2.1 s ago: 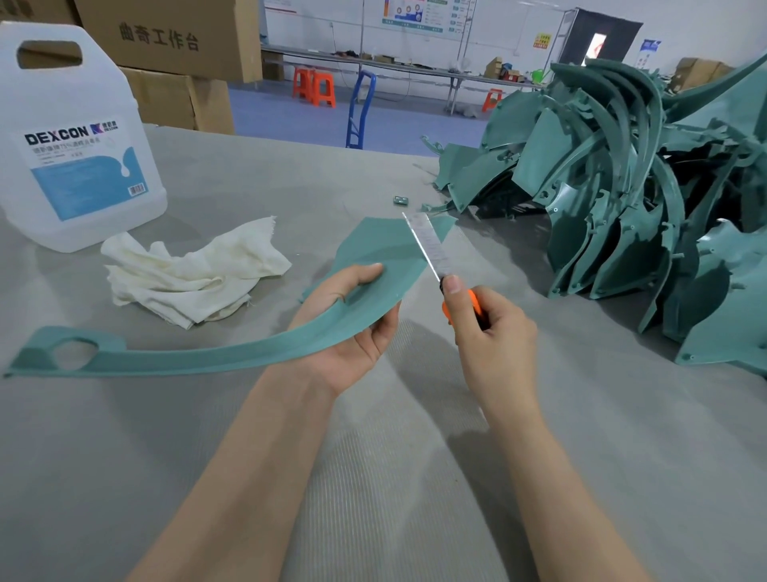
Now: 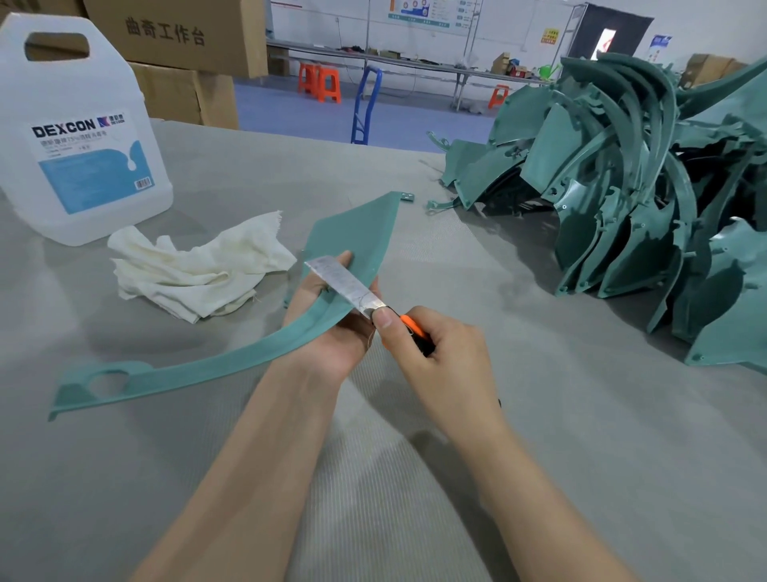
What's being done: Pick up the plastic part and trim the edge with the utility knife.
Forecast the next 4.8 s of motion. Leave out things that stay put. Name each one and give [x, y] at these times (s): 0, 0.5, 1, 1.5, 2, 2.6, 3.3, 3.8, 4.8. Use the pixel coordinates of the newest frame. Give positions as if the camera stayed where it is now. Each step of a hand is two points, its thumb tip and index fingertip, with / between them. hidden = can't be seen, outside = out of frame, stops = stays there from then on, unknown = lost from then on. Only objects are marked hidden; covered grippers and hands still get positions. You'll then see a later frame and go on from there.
curved teal plastic part: [327, 310] [322, 312] [316, 317] [319, 313] [355, 312] [363, 314] [354, 306] [346, 320] [352, 321]
orange and black utility knife: [410, 331] [404, 335] [393, 341] [440, 318] [486, 364] [486, 364] [486, 364] [486, 364] [479, 354]
left hand: [355, 257]/[364, 258] [351, 253]/[357, 258] [349, 252]/[355, 257] [352, 252]/[343, 252] [363, 236]/[373, 232] [360, 239]/[365, 236] [339, 257]/[350, 261] [366, 265]/[365, 262] [390, 261]/[396, 257]
right hand: [378, 314]/[420, 357] [373, 319]/[412, 359] [353, 320]/[399, 370] [427, 267]/[415, 313] [444, 304]/[453, 308] [408, 296]/[405, 332] [381, 310]/[378, 345] [344, 347]/[414, 242] [454, 351]/[480, 343]

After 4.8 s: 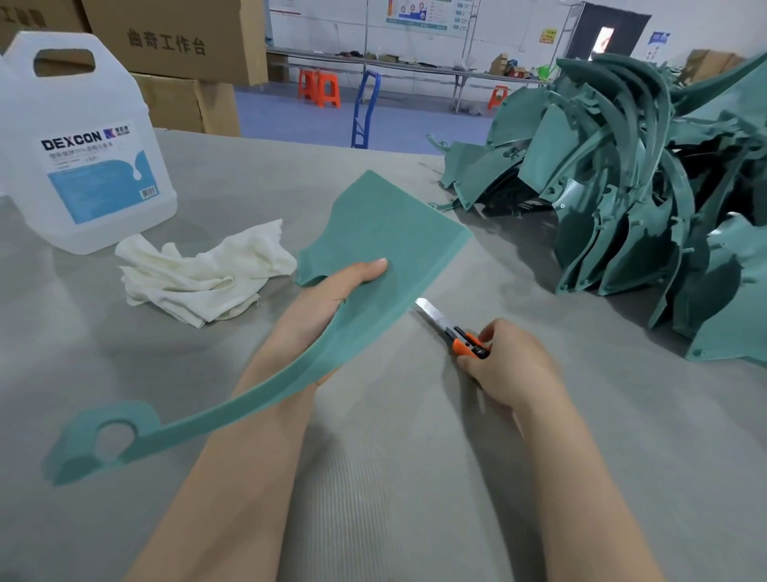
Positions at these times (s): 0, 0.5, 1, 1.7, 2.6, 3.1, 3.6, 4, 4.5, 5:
curved teal plastic part: [354, 322] [335, 319] [333, 317] [326, 317] [321, 308] [321, 308] [318, 308] [318, 308] [328, 314] [363, 336]
orange and black utility knife: [479, 353] [471, 302] [452, 303] [435, 309] [410, 325] [425, 312] [415, 316] [413, 317] [456, 303] [526, 310]
left hand: [390, 263]/[395, 259] [372, 242]/[373, 237] [379, 242]/[380, 237] [378, 247]/[382, 244] [363, 253]/[365, 255] [370, 249]/[379, 250] [371, 248]/[379, 260] [370, 246]/[378, 259] [380, 258]/[382, 258] [400, 314]/[404, 306]
right hand: [456, 350]/[481, 342] [446, 286]/[464, 292] [421, 296]/[440, 278] [403, 305]/[421, 292] [378, 324]/[389, 301] [392, 308]/[409, 292] [387, 315]/[400, 294] [383, 317]/[396, 293] [417, 286]/[441, 280] [486, 287]/[476, 274]

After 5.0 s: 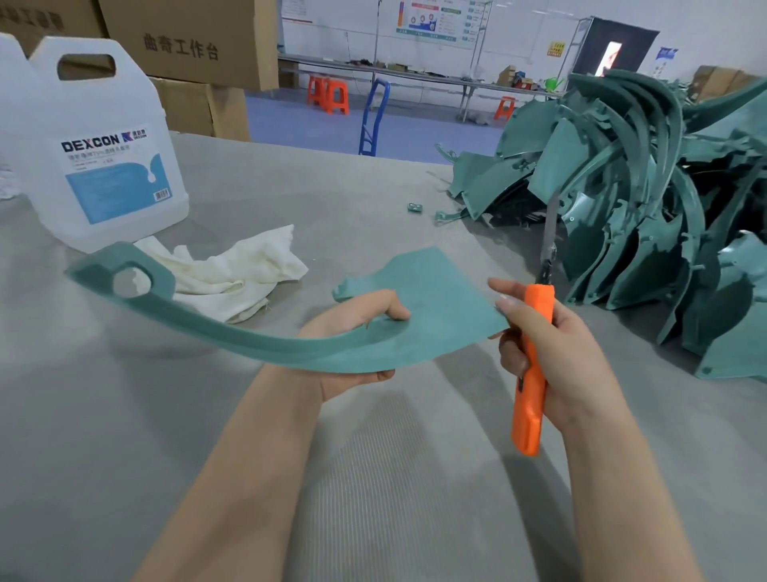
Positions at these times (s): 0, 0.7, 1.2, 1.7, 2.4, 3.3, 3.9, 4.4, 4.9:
curved teal plastic part: [372, 344] [382, 266] [385, 292] [395, 299] [390, 298] [387, 295] [349, 263] [352, 272] [353, 280]
orange and black utility knife: [538, 324] [454, 343] [491, 311] [472, 322] [461, 326] [458, 324] [388, 267] [417, 295] [408, 292]
left hand: [409, 323]/[415, 315] [351, 229]/[367, 262] [361, 263]/[359, 291] [367, 269]/[348, 308] [361, 272]/[349, 308] [361, 271]/[343, 307] [322, 236]/[317, 267] [309, 262]/[312, 293] [313, 265]/[312, 295]
right hand: [496, 298]/[486, 285] [401, 335]/[384, 335] [495, 275]/[483, 321] [447, 299]/[454, 340] [426, 306]/[442, 350] [430, 304]/[438, 344] [379, 237]/[388, 279] [405, 261]/[400, 295] [398, 255]/[401, 298]

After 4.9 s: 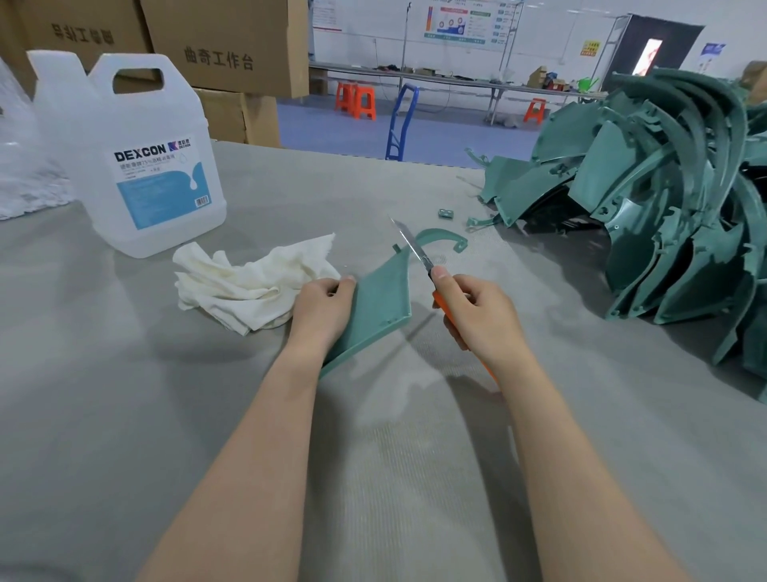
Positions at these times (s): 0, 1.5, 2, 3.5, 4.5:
curved teal plastic part: [386, 288] [413, 309] [456, 285] [428, 243] [426, 245]
orange and black utility knife: [445, 302] [498, 299] [515, 290] [473, 275] [472, 280]
left hand: [347, 273]/[344, 303] [400, 315]/[409, 335] [458, 313]/[453, 297] [397, 264]/[409, 259] [398, 264]/[410, 261]
right hand: [435, 264]/[437, 309] [462, 245]/[457, 258] [484, 248]/[490, 285] [447, 257]/[455, 286] [441, 258]/[447, 280]

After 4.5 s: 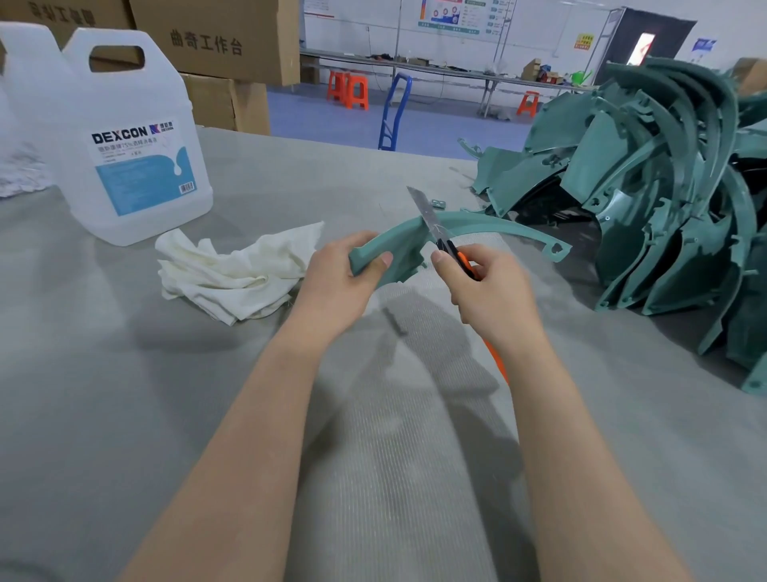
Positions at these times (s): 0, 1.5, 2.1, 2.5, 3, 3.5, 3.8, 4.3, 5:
curved teal plastic part: [417, 233] [415, 229] [428, 233] [425, 236] [422, 236] [423, 237] [422, 238] [438, 240] [438, 250]
orange and black utility knife: [463, 269] [464, 280] [444, 278] [473, 279] [466, 279] [468, 280] [468, 279] [475, 305] [477, 303]
left hand: [388, 253]/[400, 249] [382, 250]/[394, 244] [389, 255]/[401, 252] [390, 256]/[401, 253] [389, 255]/[404, 252] [390, 256]/[403, 255] [390, 258]/[404, 254] [404, 248]/[399, 264] [406, 260]/[417, 263]
right hand: [432, 247]/[438, 269] [431, 256]/[441, 282] [410, 258]/[420, 283] [442, 248]/[452, 283] [436, 253]/[449, 283] [437, 256]/[448, 285] [437, 257]/[450, 285] [450, 258]/[450, 289] [450, 264]/[451, 294]

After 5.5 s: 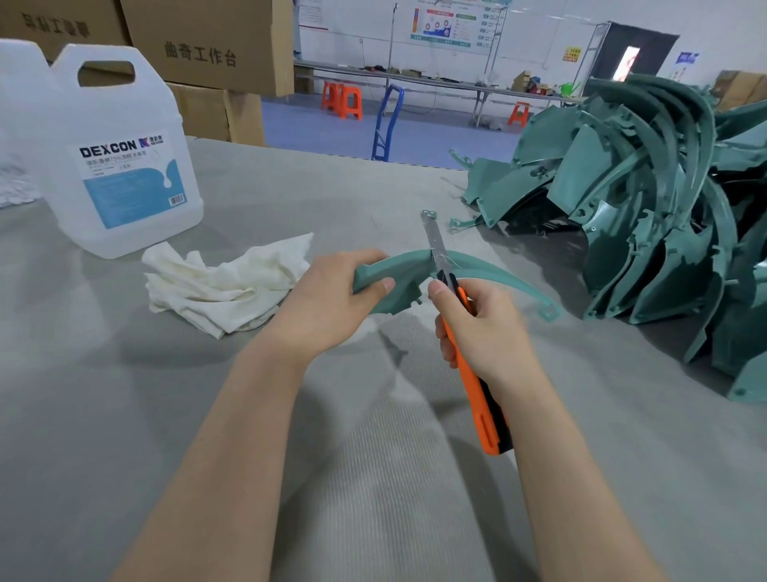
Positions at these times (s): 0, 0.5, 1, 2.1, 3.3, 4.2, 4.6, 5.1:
curved teal plastic part: [423, 264] [416, 269] [418, 272] [408, 247] [416, 258] stops
orange and black utility knife: [459, 316] [458, 321] [456, 323] [450, 294] [443, 299] [460, 304] [446, 305] [457, 305]
left hand: [392, 276]/[402, 278] [386, 282]/[396, 285] [388, 284]/[399, 283] [373, 262]/[384, 265] [379, 270]/[389, 270] stops
right hand: [433, 280]/[437, 310] [427, 286]/[428, 315] [429, 285]/[426, 316] [430, 267]/[425, 289] [421, 275]/[420, 301] [447, 267]/[439, 295] [429, 276]/[420, 302] [438, 277]/[442, 315]

